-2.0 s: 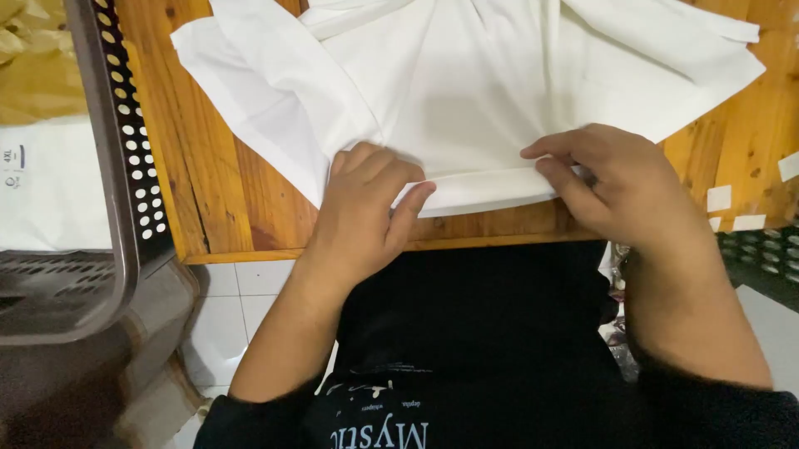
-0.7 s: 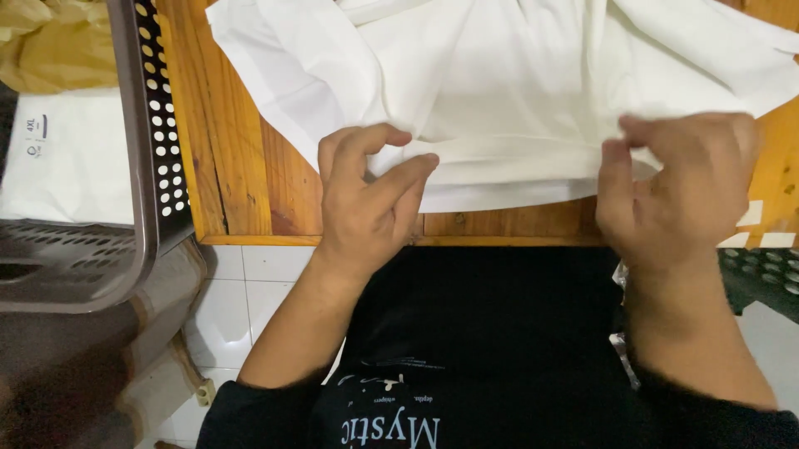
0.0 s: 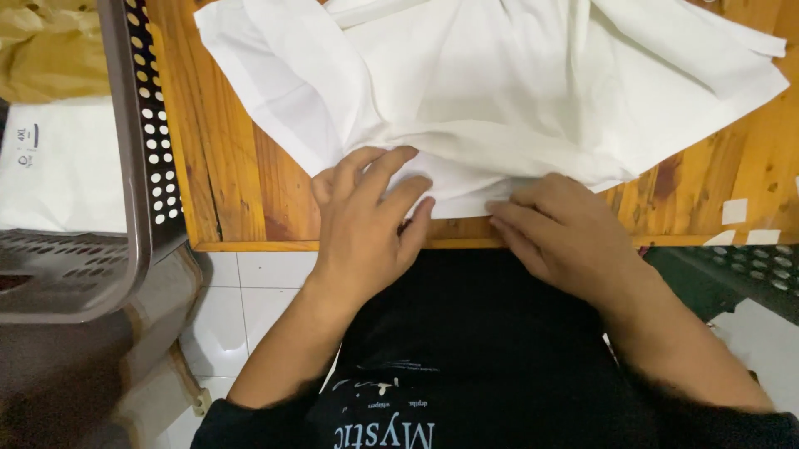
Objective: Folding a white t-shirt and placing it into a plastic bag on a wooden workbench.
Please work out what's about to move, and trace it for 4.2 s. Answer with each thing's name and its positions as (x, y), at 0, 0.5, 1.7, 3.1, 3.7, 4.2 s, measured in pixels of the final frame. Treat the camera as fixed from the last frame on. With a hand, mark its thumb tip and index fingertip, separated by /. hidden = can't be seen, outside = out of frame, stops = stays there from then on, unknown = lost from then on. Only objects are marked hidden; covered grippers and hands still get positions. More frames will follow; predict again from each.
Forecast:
left hand: (426, 194)/(426, 186) (517, 249)/(527, 228) (521, 157)/(527, 151) (485, 166)/(477, 141) (419, 154)/(414, 142) (382, 130)/(395, 110)
right hand: (497, 221)/(492, 207) (625, 168)/(632, 158) (676, 160)/(658, 155) (743, 118)/(736, 110) (673, 162)/(692, 148) (703, 141)/(697, 140)

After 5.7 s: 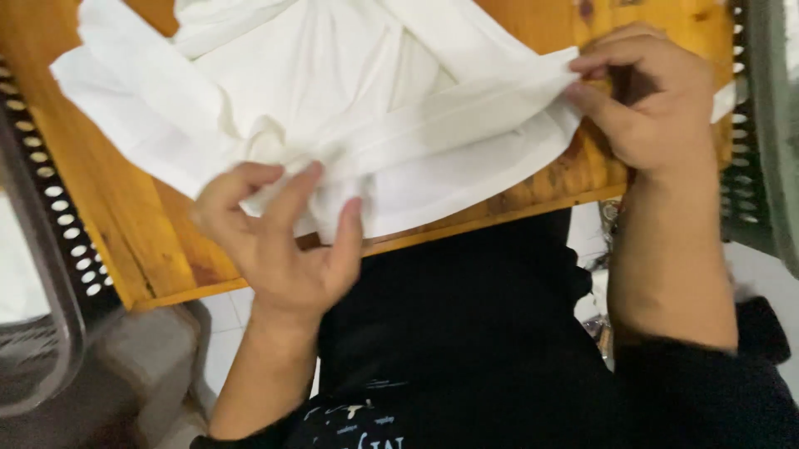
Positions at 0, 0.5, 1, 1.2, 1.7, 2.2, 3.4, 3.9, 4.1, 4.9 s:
white t-shirt: (331, 75) (342, 74) (347, 72) (348, 72) (349, 81) (340, 41) (328, 22) (323, 28) (336, 33) (346, 13)
left hand: (348, 195)/(314, 170) (514, 246)/(521, 175) (494, 232)/(481, 177) (493, 229)/(481, 177) (494, 223)/(485, 177) (494, 225)/(484, 183) (272, 214)/(257, 200) (159, 163)/(84, 119) (161, 167)/(123, 142) (488, 73)/(523, 43)
right hand: (568, 83)/(578, 67) (574, 117)/(598, 78) (602, 97)/(598, 90) (586, 118)/(602, 79) (564, 136)/(577, 96) (582, 128)/(597, 82) (628, 48)/(625, 25) (520, 137)/(487, 115) (552, 152)/(533, 136) (587, 76)/(610, 40)

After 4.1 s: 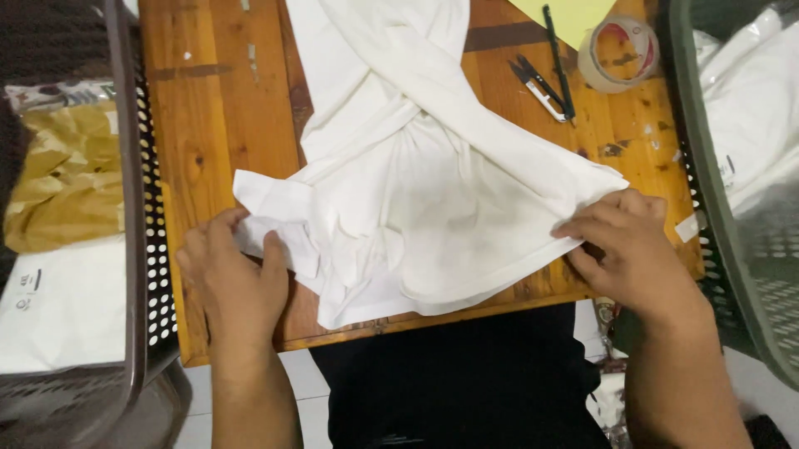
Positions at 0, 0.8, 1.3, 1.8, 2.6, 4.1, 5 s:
white t-shirt: (418, 156) (425, 144) (434, 142) (443, 135) (450, 134) (457, 148) (412, 149)
left hand: (269, 235)/(243, 214) (525, 192)/(548, 175) (528, 158)/(546, 149) (539, 135)/(561, 129) (585, 114)/(584, 112) (457, 129)/(425, 107) (246, 247)/(256, 237)
right hand: (569, 251)/(554, 238) (593, 199)/(607, 178) (613, 183)/(630, 184) (635, 177)/(660, 187) (644, 171)/(665, 154) (567, 251)/(568, 245) (413, 265)/(409, 206)

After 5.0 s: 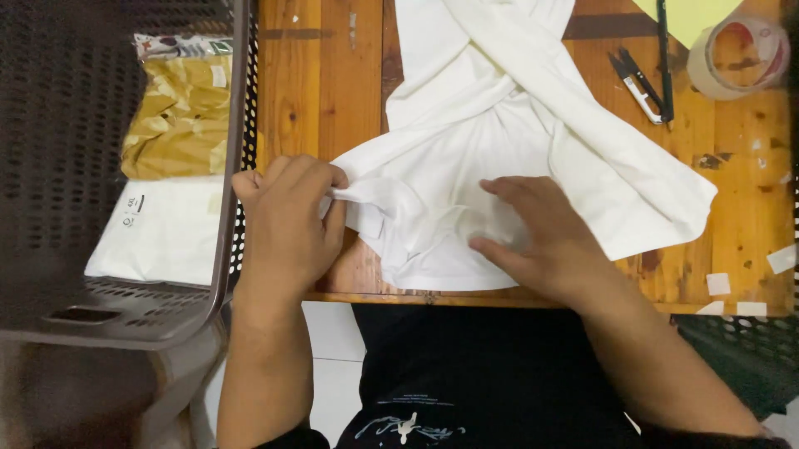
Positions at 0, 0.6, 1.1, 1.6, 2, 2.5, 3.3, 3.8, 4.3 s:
white t-shirt: (499, 131) (488, 133) (479, 133) (501, 122) (507, 135) (511, 149) (515, 161) (497, 161) (504, 168)
left hand: (330, 200)/(341, 193) (308, 189)/(292, 145) (281, 164)/(283, 163) (448, 239)/(467, 233) (561, 294)/(575, 280) (452, 290)/(463, 241) (391, 278)/(398, 249) (408, 297)/(412, 273) (413, 303)/(420, 293)
right hand: (477, 245)/(483, 187) (468, 306)/(443, 285) (476, 286)/(465, 241) (492, 286)/(492, 236) (562, 279)/(570, 256) (669, 219)/(688, 160) (634, 205)/(614, 166) (635, 242)/(639, 212) (611, 262)/(614, 227)

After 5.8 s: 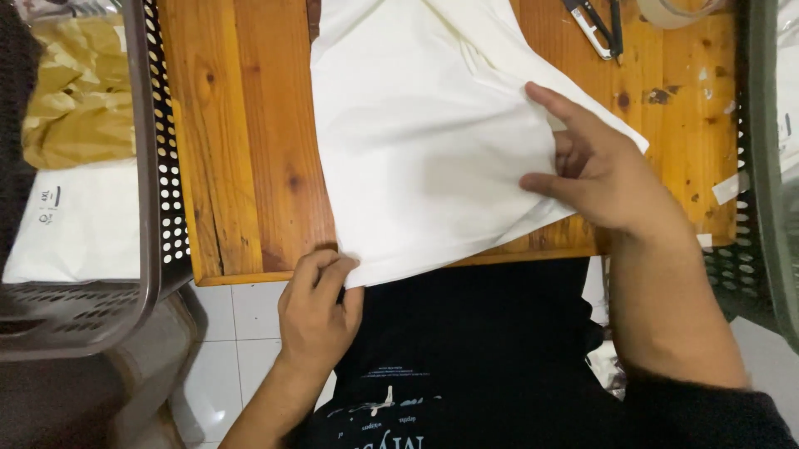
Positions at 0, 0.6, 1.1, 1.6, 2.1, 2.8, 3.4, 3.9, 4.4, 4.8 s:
white t-shirt: (443, 118) (449, 116) (455, 120) (487, 129) (491, 126) (497, 125) (490, 126) (500, 122) (495, 119) (482, 102)
left hand: (350, 271)/(353, 259) (371, 286)/(377, 262) (404, 297)/(396, 267) (458, 112)/(496, 103) (523, 58)/(520, 61) (504, 50)/(528, 46) (494, 49)/(504, 50) (478, 43)/(499, 43) (463, 98)/(481, 89) (450, 17)/(472, 17)
right hand: (527, 188)/(529, 89) (543, 217)/(564, 113) (579, 206)/(589, 157) (604, 222)/(580, 182) (603, 183)/(600, 143) (614, 201)/(624, 192) (601, 198)/(615, 187) (572, 243)/(584, 212) (631, 143)/(671, 94) (617, 151)/(652, 98)

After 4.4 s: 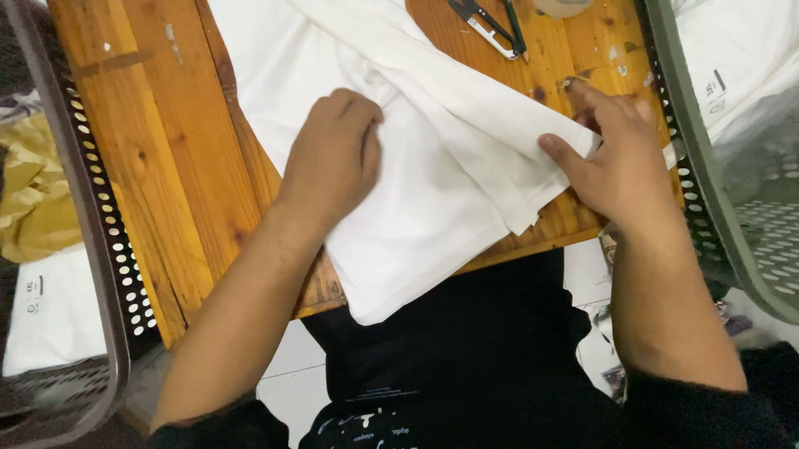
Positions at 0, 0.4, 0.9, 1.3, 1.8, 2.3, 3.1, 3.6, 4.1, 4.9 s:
white t-shirt: (406, 143) (391, 130) (401, 118) (405, 113) (398, 112) (400, 99) (401, 101) (401, 101) (405, 84) (409, 91)
left hand: (365, 132)/(381, 119) (337, 59)/(362, 53) (344, 47)/outside (403, 13)/(370, 31) (333, 60)/(316, 6) outside (364, 30)/(379, 32) (340, 9)/outside (502, 167)/(506, 147) (512, 199)/(533, 155)
right hand: (544, 139)/(573, 84) (529, 152)/(554, 92) (598, 121)/(628, 82) (602, 124)/(657, 67) (587, 98)/(657, 40) (524, 185)/(519, 124) (525, 198)/(511, 151) (524, 199)/(509, 158) (606, 94)/(638, 28) (620, 64)/(631, 35)

